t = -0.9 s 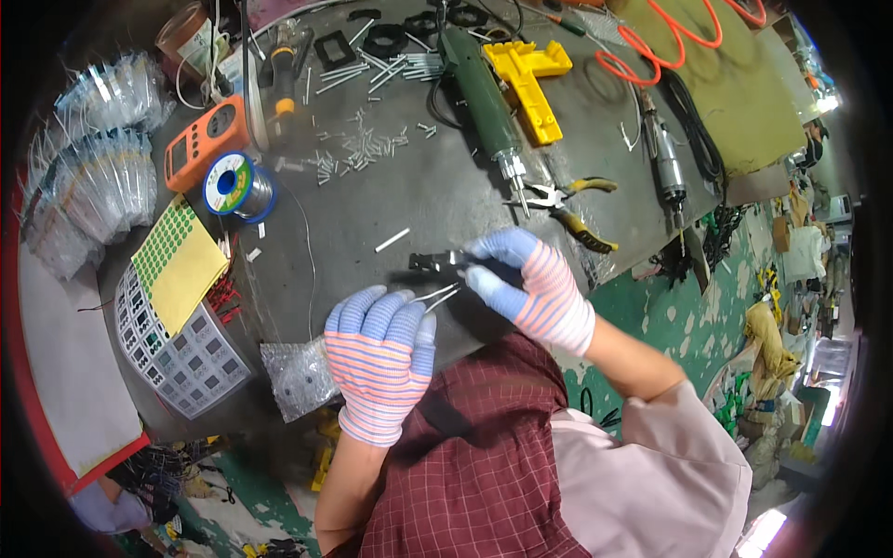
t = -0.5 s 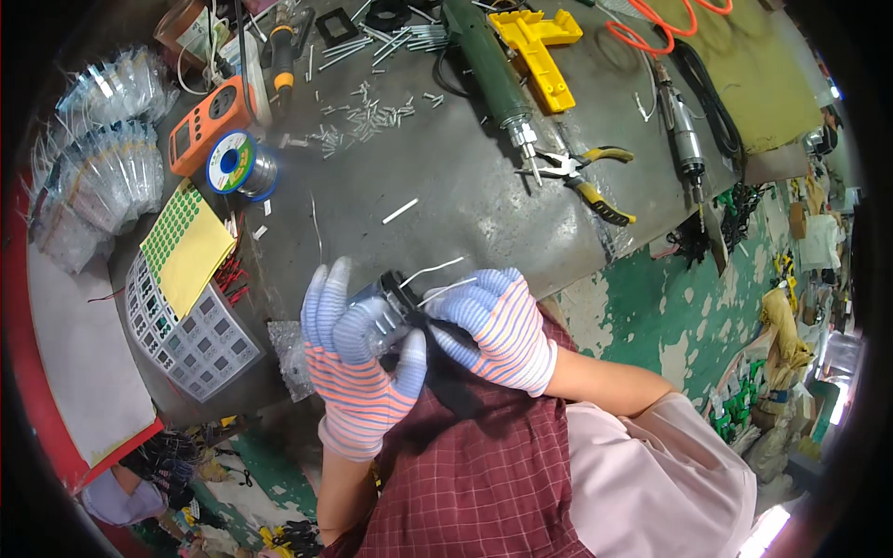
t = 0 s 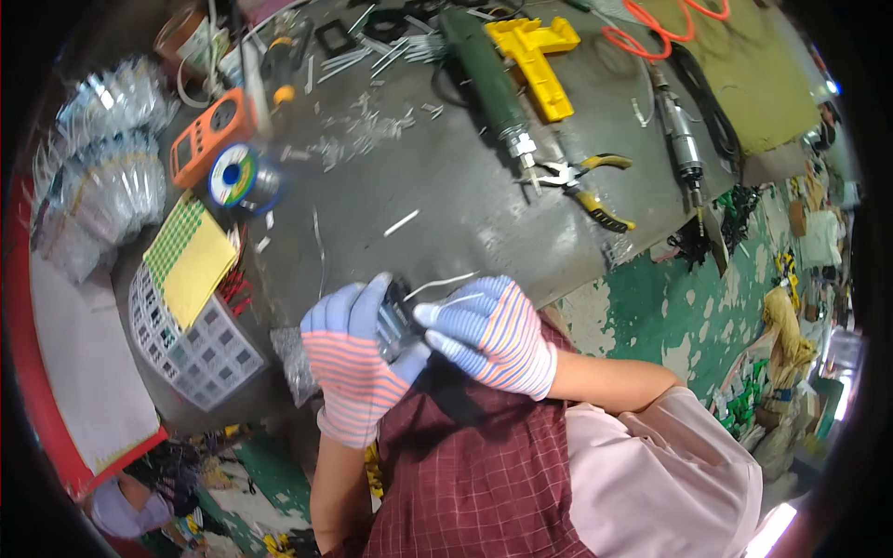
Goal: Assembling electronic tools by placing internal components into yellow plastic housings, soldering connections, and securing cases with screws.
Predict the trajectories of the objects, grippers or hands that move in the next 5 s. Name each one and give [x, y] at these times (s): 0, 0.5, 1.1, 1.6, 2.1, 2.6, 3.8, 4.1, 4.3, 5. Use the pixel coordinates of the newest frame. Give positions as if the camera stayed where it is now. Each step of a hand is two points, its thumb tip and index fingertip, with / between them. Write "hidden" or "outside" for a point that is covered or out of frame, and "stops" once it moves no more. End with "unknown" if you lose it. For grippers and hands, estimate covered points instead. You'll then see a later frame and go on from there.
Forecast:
yellow plastic housing half: hidden outside outside outside [447, 195] [259, 297] [315, 246] [347, 243] [359, 248] [349, 221]
long silver screws: hidden hidden hidden hidden hidden hidden [358, 164] [374, 202] [374, 207] [374, 230]
left hand: [428, 343]/[380, 280] [429, 336]/[378, 282] [436, 341]/[389, 290] [440, 343]/[390, 289] [432, 332]/[401, 299] [282, 362]/[230, 335] [312, 330]/[278, 298] [338, 332]/[290, 293] [355, 331]/[302, 292] [348, 312]/[298, 269]
right hand: [433, 344]/[421, 315] [438, 349]/[415, 313] outside outside [520, 187]/[487, 189] [404, 61]/[402, 49] [399, 161]/[383, 144] [409, 206]/[414, 185] [425, 215]/[424, 196] [395, 207]/[392, 185]

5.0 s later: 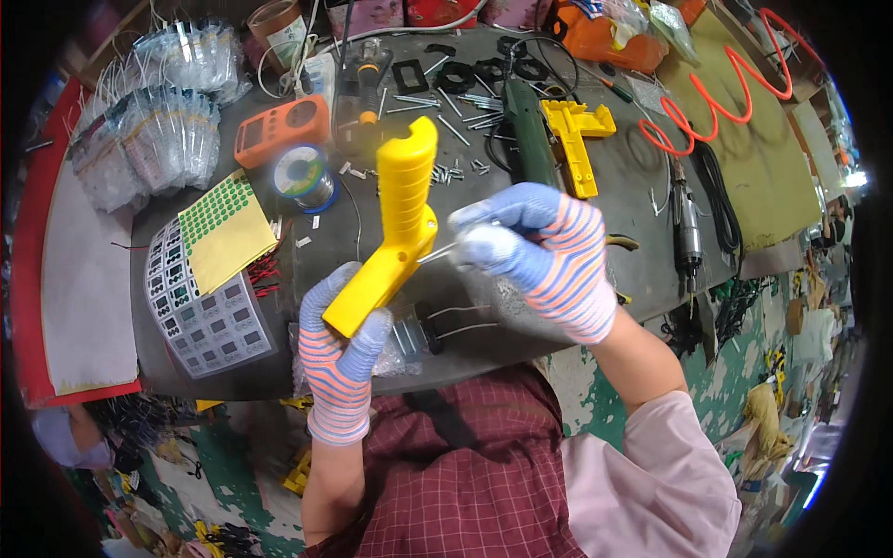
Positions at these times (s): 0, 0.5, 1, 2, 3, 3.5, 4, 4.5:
black plastic bracket: [428, 328] [428, 328] [428, 328] [431, 332] [408, 341] [419, 341] stops
bubble-wrapped component with white wires: [396, 343] [396, 343] [396, 343] [382, 347] [369, 348] [374, 354] stops
yellow plastic housing half: [395, 244] [406, 245] [415, 245] [472, 283] [449, 306] stops
long silver screws: [435, 254] [428, 249] [421, 245] [441, 337] hidden hidden hidden hidden
green electric screwdriver: [530, 137] [530, 137] [530, 137] [530, 137] [530, 137] [532, 145] [651, 229] [616, 261]
left hand: [381, 319]/[344, 272] [404, 320]/[355, 273] [377, 308]/[343, 256] [448, 361]/[415, 304] [435, 358]/[407, 303] [441, 355]/[415, 300] stops
right hand: [460, 240]/[456, 223] [432, 235]/[467, 255] [461, 269]/[455, 203] [484, 315]/[484, 277] [644, 214]/[641, 198] [514, 156]/[534, 102] [701, 184]/[671, 160] [659, 227]/[629, 203]

